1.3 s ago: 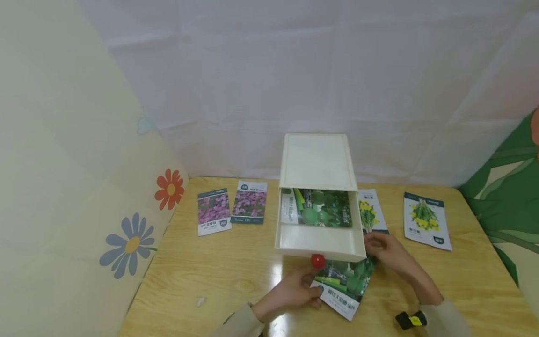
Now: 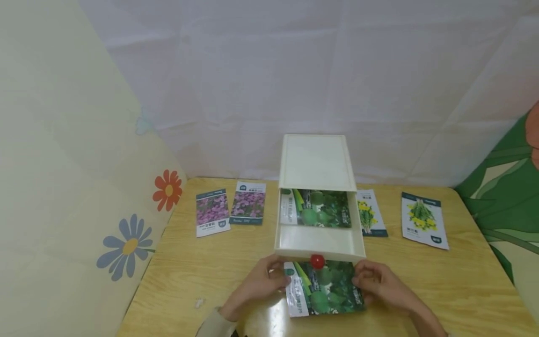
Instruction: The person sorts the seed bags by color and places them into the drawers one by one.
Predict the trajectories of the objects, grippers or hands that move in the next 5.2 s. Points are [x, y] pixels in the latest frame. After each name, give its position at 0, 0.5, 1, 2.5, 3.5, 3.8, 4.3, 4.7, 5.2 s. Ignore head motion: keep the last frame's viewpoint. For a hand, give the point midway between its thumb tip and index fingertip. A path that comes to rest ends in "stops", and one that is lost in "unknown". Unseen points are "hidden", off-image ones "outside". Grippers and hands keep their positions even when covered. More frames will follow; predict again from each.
green gourd seed bag: [324, 287] [319, 292] [319, 297] [321, 300] [320, 256] [321, 245] [323, 231] [322, 222] [320, 216]
left hand: [294, 273] [285, 273] [282, 282] [277, 280] [277, 242] [279, 233] [281, 224] stops
right hand: [359, 284] [357, 289] [359, 294] [371, 296] [370, 264] [370, 254] [367, 239] [364, 230] [363, 226]

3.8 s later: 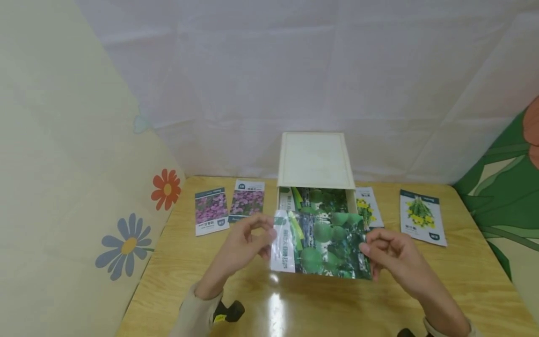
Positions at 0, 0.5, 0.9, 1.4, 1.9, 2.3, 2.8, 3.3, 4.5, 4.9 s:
green gourd seed bag: [320, 243] [322, 229] [321, 220] [319, 214] [318, 213] [317, 212] [318, 213] [319, 214] [316, 222] [316, 222]
left hand: [278, 232] [280, 222] [280, 215] [281, 218] [281, 222] [281, 223] [281, 224] [281, 229] [281, 232] [278, 217]
right hand: [368, 251] [366, 237] [362, 228] [361, 224] [362, 227] [362, 225] [361, 234] [362, 241] stops

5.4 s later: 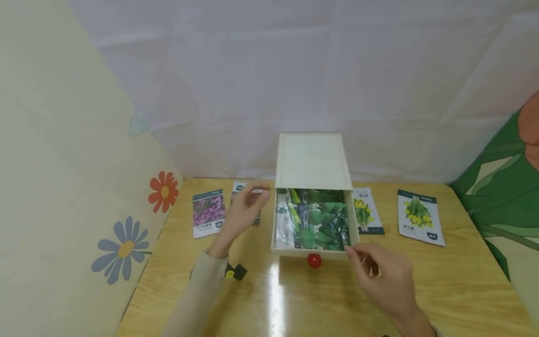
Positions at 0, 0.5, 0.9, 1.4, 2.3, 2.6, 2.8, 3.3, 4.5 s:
white top drawer with red knob: [316, 230] [316, 230] [316, 230] [315, 230] [316, 227] [316, 225] [317, 225] [316, 223] [315, 217]
left hand: [271, 191] [277, 175] [282, 177] stops
right hand: [352, 255] [333, 265] [318, 270] [312, 268] [313, 265] [314, 262] [314, 262] [313, 259] [313, 248]

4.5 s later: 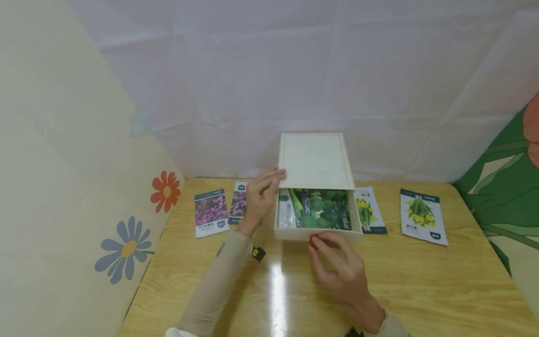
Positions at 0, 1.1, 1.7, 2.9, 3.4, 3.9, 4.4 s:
white top drawer with red knob: [318, 215] [317, 211] [316, 208] [316, 204] [317, 202] [317, 199] [317, 197]
right hand: [315, 247] [313, 239] [313, 233] [312, 221] [313, 218] [313, 213] [313, 210]

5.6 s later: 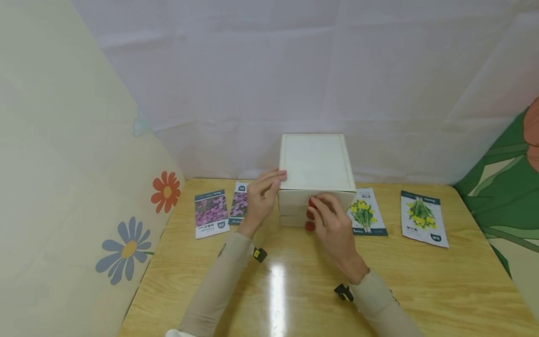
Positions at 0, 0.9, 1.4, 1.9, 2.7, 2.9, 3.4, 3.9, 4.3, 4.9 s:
white middle drawer with red knob: [303, 211] [303, 211] [303, 211] [303, 211] [315, 211] [316, 211] [316, 211] [316, 211] [315, 212] [315, 216]
right hand: [313, 205] [313, 204] [315, 206] [318, 213] [310, 217] [310, 217] [311, 217] [311, 219] [310, 223] [311, 229]

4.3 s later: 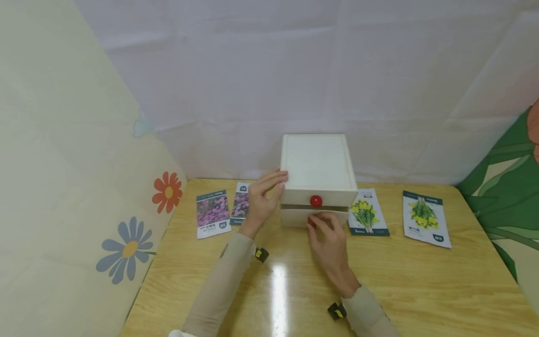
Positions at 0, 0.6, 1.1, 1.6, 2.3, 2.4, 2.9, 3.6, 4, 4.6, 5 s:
white middle drawer with red knob: [316, 213] [315, 216] [315, 219] [316, 222] [317, 224] [317, 226] [317, 227] [317, 229] stops
left hand: [287, 182] [287, 181] [286, 182] [287, 182] [287, 182] [287, 182] [286, 182] [286, 182] [286, 181] [271, 183] [244, 188]
right hand: [312, 223] [312, 229] [312, 237] [312, 244] [314, 252] [314, 253] [314, 256] [316, 262] [316, 265] [303, 271] [263, 279]

